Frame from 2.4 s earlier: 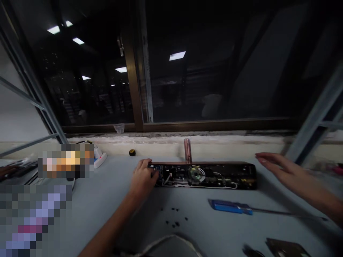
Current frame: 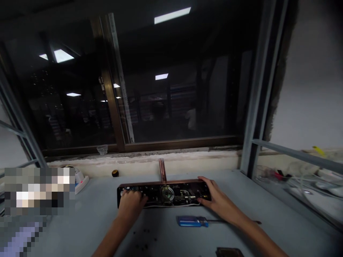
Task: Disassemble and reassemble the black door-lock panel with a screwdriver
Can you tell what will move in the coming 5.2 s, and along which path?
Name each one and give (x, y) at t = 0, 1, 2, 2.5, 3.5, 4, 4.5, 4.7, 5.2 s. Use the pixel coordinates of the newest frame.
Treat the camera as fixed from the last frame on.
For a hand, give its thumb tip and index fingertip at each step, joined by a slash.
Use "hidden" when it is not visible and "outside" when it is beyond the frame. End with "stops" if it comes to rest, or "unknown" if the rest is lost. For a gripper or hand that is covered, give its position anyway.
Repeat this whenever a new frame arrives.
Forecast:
short gray connector cable: hidden hidden hidden (130, 212) (113, 245) stops
long thin white wire: (169, 206) (169, 206) (169, 206) (169, 206) (169, 206) (169, 206) (169, 206) (169, 206) (176, 205)
left hand: (144, 196)/(140, 202) (134, 196)/(134, 200) (130, 190)/(131, 193) (126, 192)/(126, 199) (122, 195)/(122, 202) (130, 203)/(135, 204) (138, 203)/(143, 205) (145, 204)/(148, 205) (150, 207)/(154, 205)

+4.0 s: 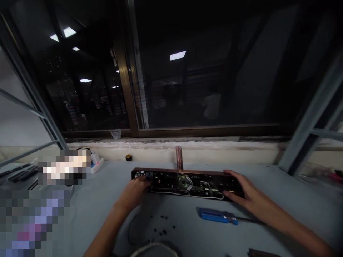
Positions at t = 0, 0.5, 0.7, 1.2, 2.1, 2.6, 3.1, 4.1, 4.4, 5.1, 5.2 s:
long thin white wire: (186, 195) (186, 195) (186, 195) (196, 195) (195, 196) (192, 196) (190, 197) (187, 195) stops
left hand: (145, 187)/(150, 188) (153, 187)/(158, 190) (161, 189)/(163, 190) (166, 192)/(169, 191) (167, 189)/(170, 189) (166, 189)/(168, 190) (159, 192)/(160, 196) (145, 183)/(144, 187) stops

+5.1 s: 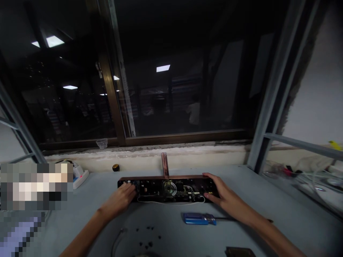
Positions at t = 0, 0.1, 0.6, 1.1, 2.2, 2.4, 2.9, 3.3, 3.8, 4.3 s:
long thin white wire: (171, 203) (171, 203) (171, 203) (171, 203) (172, 203) (173, 203) (171, 209) (183, 226) (172, 227) (172, 227)
left hand: (132, 194)/(133, 198) (131, 194)/(133, 198) (136, 191)/(137, 196) outside (138, 194)/(137, 197) (137, 195)/(138, 199) (137, 199)/(136, 209) outside (119, 175)/(124, 176) (120, 177)/(126, 182)
right hand: (207, 191)/(203, 175) (207, 191)/(203, 175) (207, 191)/(204, 175) (206, 191)/(204, 175) (207, 191)/(203, 174) (206, 191)/(203, 174) (206, 192)/(202, 175) (206, 191)/(203, 176) (214, 180)/(208, 176) (217, 180)/(215, 187)

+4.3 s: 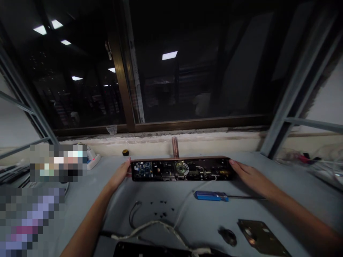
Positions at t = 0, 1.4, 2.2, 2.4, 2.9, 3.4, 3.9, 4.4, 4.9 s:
left hand: (132, 158)/(137, 164) (128, 167)/(129, 174) (126, 171)/(130, 171) (125, 173)/(129, 173) (124, 173)/(128, 173) (125, 169)/(125, 170) stops
right hand: (229, 162)/(225, 170) (237, 171)/(233, 171) stops

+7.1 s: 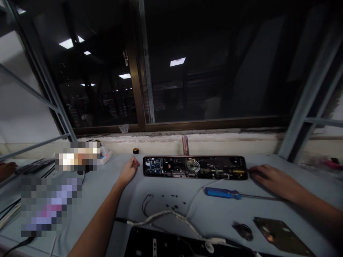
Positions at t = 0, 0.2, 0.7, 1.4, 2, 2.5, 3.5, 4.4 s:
left hand: (137, 164)/(136, 165) (138, 165)/(135, 166) (137, 166)/(136, 165) (138, 166)/(136, 166) (137, 169)/(139, 170) (136, 169)/(139, 172) (132, 168)/(138, 166) (133, 167)/(137, 165)

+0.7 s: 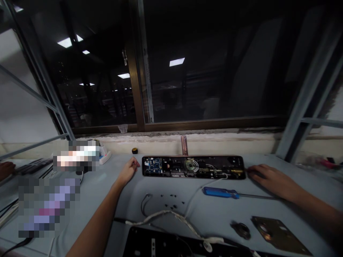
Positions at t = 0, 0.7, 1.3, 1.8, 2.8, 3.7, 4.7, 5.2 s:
left hand: (136, 166)/(135, 165) (137, 166)/(135, 166) (136, 169)/(138, 170) (135, 169)/(138, 172) (131, 168)/(137, 166) (131, 167)/(136, 165) (141, 156)/(142, 158) (157, 183)/(163, 186)
right hand: (251, 172)/(247, 173) (250, 173)/(246, 172) (250, 172)/(247, 172) (250, 173)/(246, 172) (250, 172)/(246, 172) (250, 173)/(245, 172) (247, 158)/(239, 157) (227, 173)/(226, 178)

